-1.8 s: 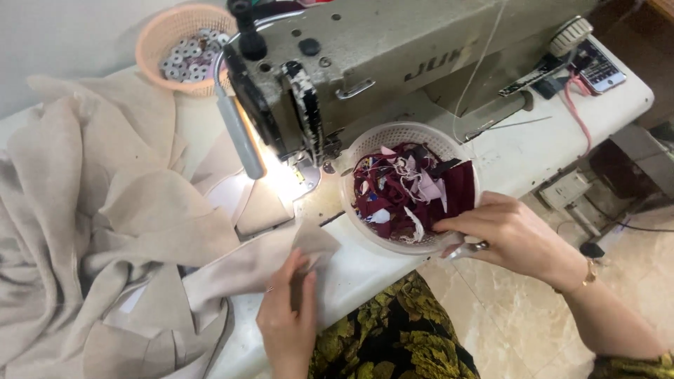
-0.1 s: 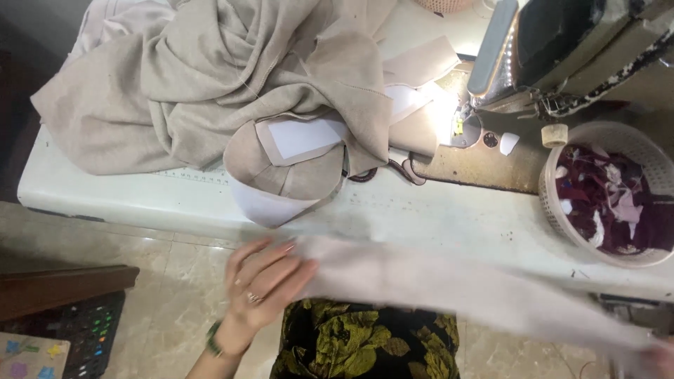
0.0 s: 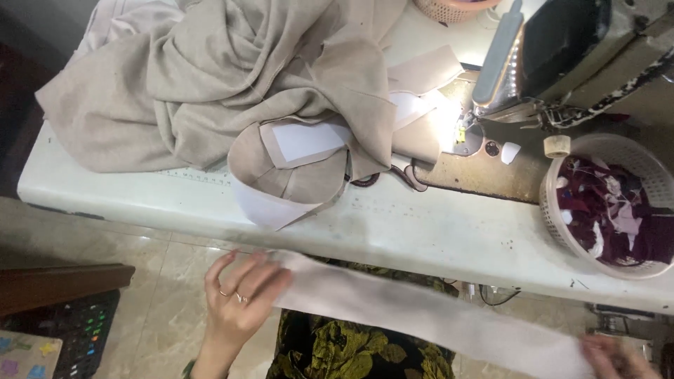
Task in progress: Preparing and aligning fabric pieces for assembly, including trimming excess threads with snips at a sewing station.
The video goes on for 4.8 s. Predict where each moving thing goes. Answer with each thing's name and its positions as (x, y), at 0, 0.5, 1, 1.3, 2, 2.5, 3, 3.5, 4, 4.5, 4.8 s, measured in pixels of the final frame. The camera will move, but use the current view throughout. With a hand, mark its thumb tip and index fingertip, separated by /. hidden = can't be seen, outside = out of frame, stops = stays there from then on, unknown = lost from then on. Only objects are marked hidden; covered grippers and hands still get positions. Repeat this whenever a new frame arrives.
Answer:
metal thread snips: hidden (549, 305) (448, 171) (451, 226) (520, 323) (500, 316) (483, 311) (486, 244) (444, 196) (481, 135) (506, 162)
pale satin lining strip: (427, 312) (351, 320) (351, 320) (351, 320) hidden hidden hidden hidden hidden hidden hidden
fabric band with white interfacing: (272, 213) (289, 207) (363, 210) (326, 217) (392, 312) (368, 299) stops
plain beige fabric strip: hidden hidden hidden hidden (268, 157) (268, 157) (275, 157) (282, 76) (266, 86) (368, 134) (381, 165)
left hand: (290, 275)/(288, 274) (292, 207)/(278, 177) (394, 194)/(391, 187) (323, 184)/(322, 184) (290, 302)/(289, 302) (317, 303)/(334, 291) (282, 128)/(277, 116) (285, 13)/(309, 10) (292, 7)/outside (377, 121)/(387, 108) (305, 160)/(272, 157)
right hand: (603, 341)/(602, 331) (527, 309)/(513, 287) (410, 198)/(419, 137) (420, 260)/(443, 253) (494, 337)/(493, 332) (484, 322)/(470, 307) (471, 322)/(454, 307) (480, 244)/(447, 233) (405, 210)/(391, 205) (436, 151)/(448, 149) (468, 163)/(456, 148)

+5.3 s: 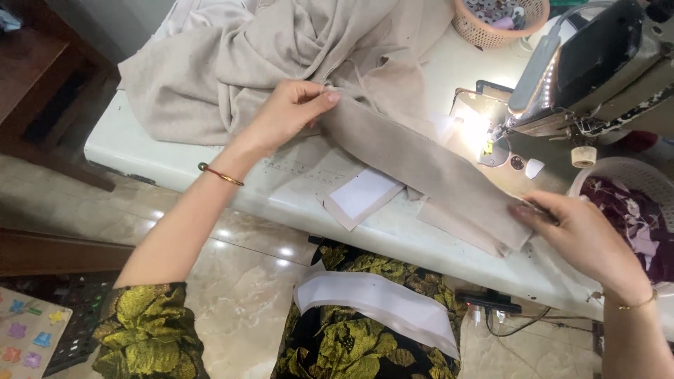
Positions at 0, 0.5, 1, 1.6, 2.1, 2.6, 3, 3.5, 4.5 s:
metal thread snips: (541, 210) (544, 217) (469, 200) (466, 208) (476, 216) (482, 220) (483, 223) (528, 214) (499, 217)
plain beige fabric strip: (421, 163) (458, 183) (487, 179) (498, 181) (519, 185) (525, 188) (522, 190) (544, 204) (499, 192)
left hand: (339, 96)/(329, 120) (401, 114)/(398, 123) (482, 158)/(472, 181) (484, 173)/(476, 195) (497, 189)/(492, 210) (502, 190)/(504, 199) (497, 187)/(498, 193) (527, 190)/(505, 211) (442, 186)/(442, 199)
right hand: (515, 213)/(524, 231) (530, 218)/(521, 189) (463, 202)/(457, 194) (455, 212)/(459, 212) (462, 216)/(459, 223) (467, 220)/(465, 228) (469, 226)/(464, 229) (498, 207)/(510, 186) (477, 219)/(479, 190)

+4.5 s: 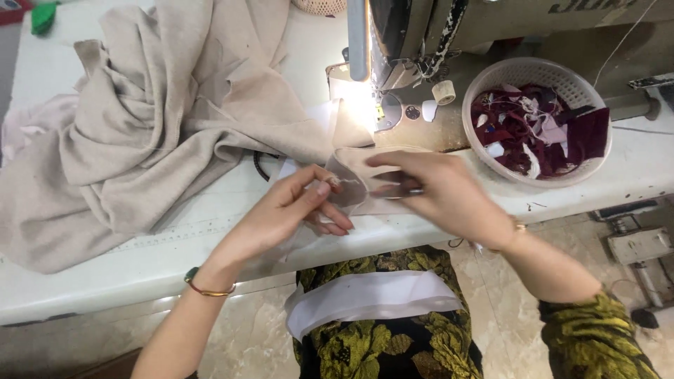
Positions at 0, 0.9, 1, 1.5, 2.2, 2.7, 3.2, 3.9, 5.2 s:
metal thread snips: (398, 187) (429, 191) (410, 185) (453, 250) (476, 261) (432, 249) (420, 226) (549, 263) hidden
plain beige fabric strip: (363, 179) (305, 203) (291, 207) (305, 259) (318, 319) (318, 319) (318, 319) (318, 319) hidden
fabric band with white interfacing: (286, 177) (286, 177) (286, 177) (286, 177) (286, 177) (293, 191) (379, 240) (374, 191) (366, 303)
beige lined garment piece: hidden (278, 119) (278, 119) (278, 119) (278, 119) (278, 119) (278, 119) hidden (280, 154)
left hand: (328, 187)/(340, 195) (228, 217)/(211, 196) (253, 219)/(233, 190) (197, 264)/(204, 264) (257, 282)/(255, 267) (311, 206)/(282, 205) (392, 256)/(386, 260) (256, 140)/(256, 90) (389, 210)/(397, 214)
right hand: (380, 199)/(368, 169) (441, 195)/(416, 164) (415, 198)/(391, 166) (453, 250)/(426, 233) (472, 268)/(460, 256) (426, 251)/(401, 238) (406, 230)/(385, 211) (525, 282)/(530, 254) (491, 278)/(472, 252)

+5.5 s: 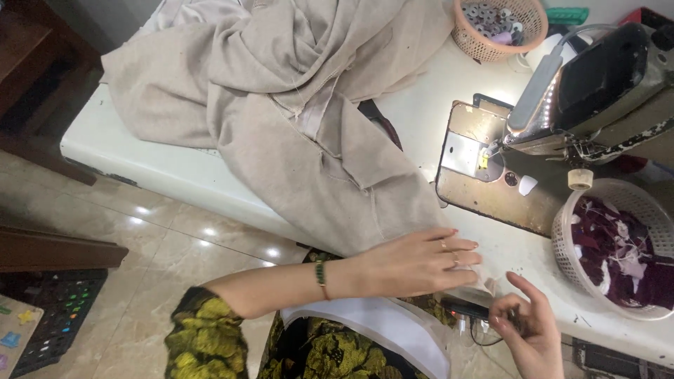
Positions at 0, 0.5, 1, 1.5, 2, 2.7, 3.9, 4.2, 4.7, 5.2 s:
metal thread snips: (516, 319) (506, 311) (506, 317) (505, 317) (514, 318) (451, 248) (650, 280) (639, 281) (451, 296) (446, 279)
beige lined garment piece: (342, 179) (351, 192) (358, 197) (362, 194) (406, 182) (401, 182) (414, 181) (416, 179) (383, 206) (378, 212)
left hand: (457, 284)/(472, 278) (366, 201)/(364, 179) (358, 169)/(358, 171) (364, 183)/(370, 171) (444, 101)/(433, 105) (441, 265)/(437, 264) (439, 245)/(454, 218) (408, 224)/(411, 224) (404, 288)/(403, 264) (361, 178)/(352, 178)
right hand: (497, 321)/(510, 278) (486, 309)/(485, 279) (482, 313)/(480, 282) (480, 314)/(476, 285) (484, 313)/(483, 284) (444, 249)/(450, 237) (629, 263)/(635, 250) (616, 255)/(623, 251) (436, 289)/(429, 261) (442, 280)/(437, 254)

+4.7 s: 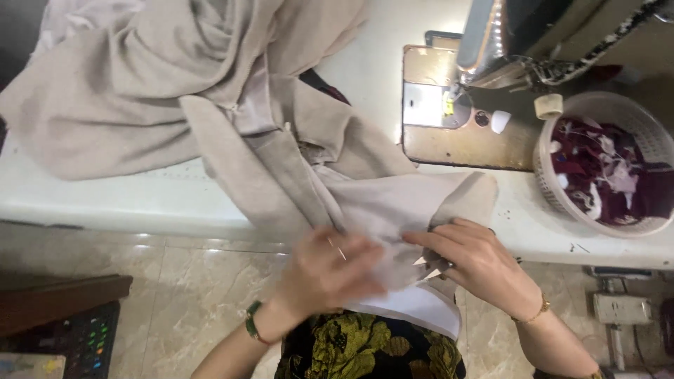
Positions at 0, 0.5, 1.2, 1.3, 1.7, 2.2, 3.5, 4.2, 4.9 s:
metal thread snips: (434, 265) (428, 247) (478, 221) (431, 232) (369, 234) (377, 226) (284, 232) (399, 285) (434, 284)
beige lined garment piece: (342, 189) (342, 195) (349, 173) (348, 169) (352, 173) (352, 170) (351, 170) (348, 156) (348, 156)
left hand: (382, 271)/(375, 248) (313, 164)/(303, 167) (356, 242)/(347, 240) (363, 243)/(353, 244) (359, 246)/(354, 247) (317, 224)/(315, 226) (285, 241)/(280, 250) (520, 231)/(513, 222) (531, 191)/(533, 183)
right hand: (418, 261)/(405, 234) (425, 248)/(413, 224) (459, 227)/(462, 203) (420, 240)/(421, 223) (365, 238)/(377, 232) (373, 233)/(382, 224) (289, 236)/(300, 234) (387, 286)/(401, 274) (408, 286)/(418, 267)

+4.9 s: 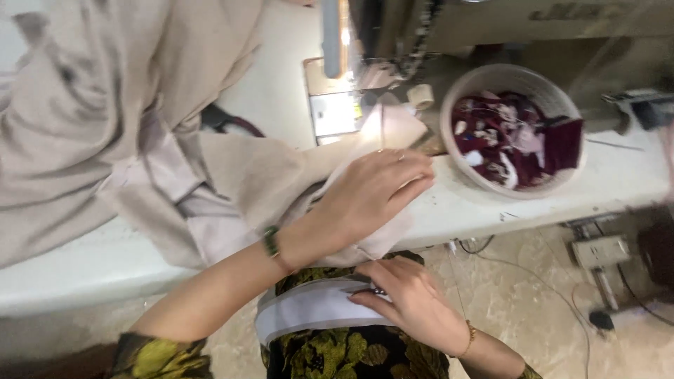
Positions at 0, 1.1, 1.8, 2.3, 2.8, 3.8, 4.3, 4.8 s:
metal thread snips: (375, 290) (376, 169) (332, 244) (272, 252) (262, 259) (541, 153) (505, 177) (467, 202)
beige lined garment piece: (269, 179) (289, 194) (257, 200) (248, 200) (245, 201) (261, 198) (264, 203) (288, 201)
left hand: (428, 183)/(433, 173) (242, 194)/(224, 186) (269, 270)/(267, 266) (260, 294)/(272, 283) (260, 293)/(271, 286) (237, 234)/(239, 217) (158, 198)/(150, 191) (329, 268)/(326, 250)
right hand: (350, 298)/(357, 276) (362, 156)/(347, 128) (319, 250)/(314, 228) (275, 252)/(283, 242) (262, 250)/(272, 251) (502, 145)/(523, 133) unknown

